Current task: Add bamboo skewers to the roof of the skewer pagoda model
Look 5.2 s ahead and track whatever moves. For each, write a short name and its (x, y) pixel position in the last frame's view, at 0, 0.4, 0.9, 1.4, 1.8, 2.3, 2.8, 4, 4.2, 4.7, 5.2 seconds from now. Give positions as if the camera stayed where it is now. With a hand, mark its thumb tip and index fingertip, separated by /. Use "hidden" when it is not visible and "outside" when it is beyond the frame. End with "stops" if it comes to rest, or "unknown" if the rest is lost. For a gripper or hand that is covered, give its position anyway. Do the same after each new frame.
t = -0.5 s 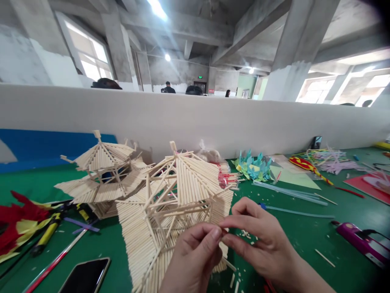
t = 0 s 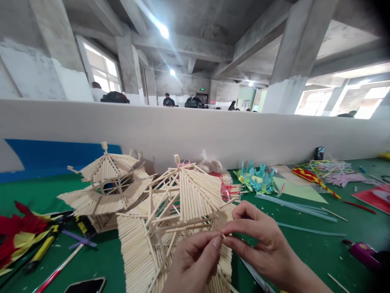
short bamboo skewer piece: (221, 235) (214, 214) (212, 213) (212, 213) (211, 214) (216, 209) (214, 211) stops
left hand: (224, 240)/(227, 241) (213, 230)/(215, 222) (216, 230)/(214, 217) stops
right hand: (227, 239)/(220, 236) (223, 215)/(213, 209) (220, 214)/(211, 209) (221, 217)/(212, 210) (220, 216)/(212, 213) (225, 209)/(219, 195) (217, 210)/(213, 190) (216, 216)/(212, 206) (216, 213)/(210, 200) (215, 212)/(210, 199) (214, 210)/(209, 198)

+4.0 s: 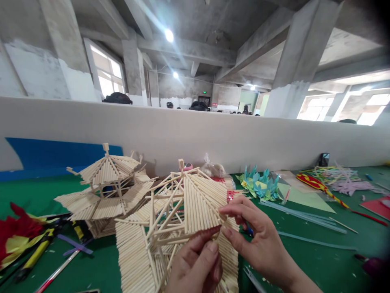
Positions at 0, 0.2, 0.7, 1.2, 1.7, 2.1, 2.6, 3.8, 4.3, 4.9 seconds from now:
right hand: (224, 228)/(220, 216) (224, 224)/(218, 209) (223, 224)/(217, 208) (221, 220)/(216, 207) (229, 228)/(219, 223) (228, 225)/(221, 219) (231, 220)/(224, 215) (227, 218)/(224, 220) (228, 227)/(222, 228) (229, 224)/(223, 227)

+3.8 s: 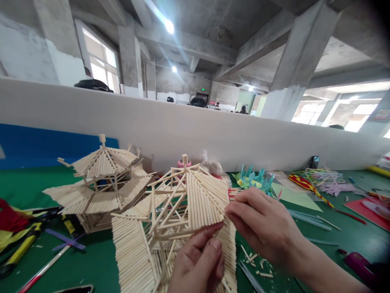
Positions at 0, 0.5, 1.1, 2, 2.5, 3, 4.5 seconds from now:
right hand: (231, 214)/(227, 216) (231, 222)/(226, 223) (232, 220)/(227, 223) (233, 217)/(225, 222) (228, 216)/(226, 223) (230, 216)/(229, 223) (229, 221)/(226, 226)

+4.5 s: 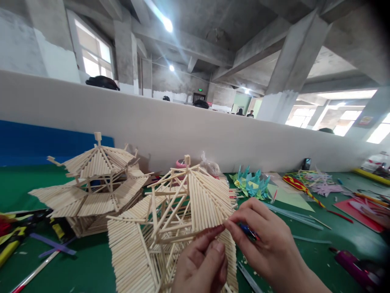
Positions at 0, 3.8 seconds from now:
short bamboo skewer piece: (225, 224) (217, 222)
right hand: (233, 223)/(230, 228) (229, 221)/(231, 217)

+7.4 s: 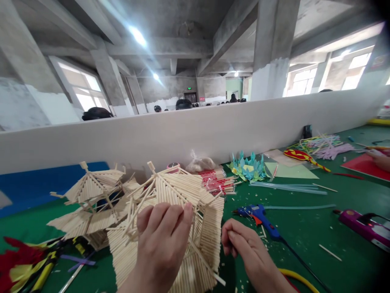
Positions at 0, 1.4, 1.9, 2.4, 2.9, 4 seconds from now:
short bamboo skewer piece: (212, 200) (212, 200) (212, 200) (212, 200) (211, 209) (209, 211)
left hand: (187, 214)/(193, 207) (182, 222)/(189, 212) (164, 233)/(171, 223) unknown
right hand: (227, 231)/(226, 248) (216, 235)/(216, 254) (221, 231)/(221, 252) (197, 204)/(205, 202) (188, 207)/(197, 201) (185, 209)/(196, 202)

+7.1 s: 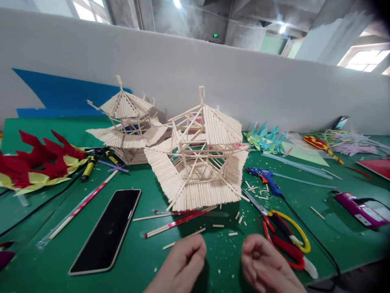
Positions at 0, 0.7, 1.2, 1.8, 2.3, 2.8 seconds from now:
long bamboo skewer: (152, 216) (152, 216) (152, 216) (152, 216) (140, 218) (140, 230)
left hand: (205, 249)/(198, 266) (230, 257)/(225, 265) (203, 233)/(210, 222) (202, 235)/(207, 232) (177, 221)/(176, 220) (174, 218)/(179, 220)

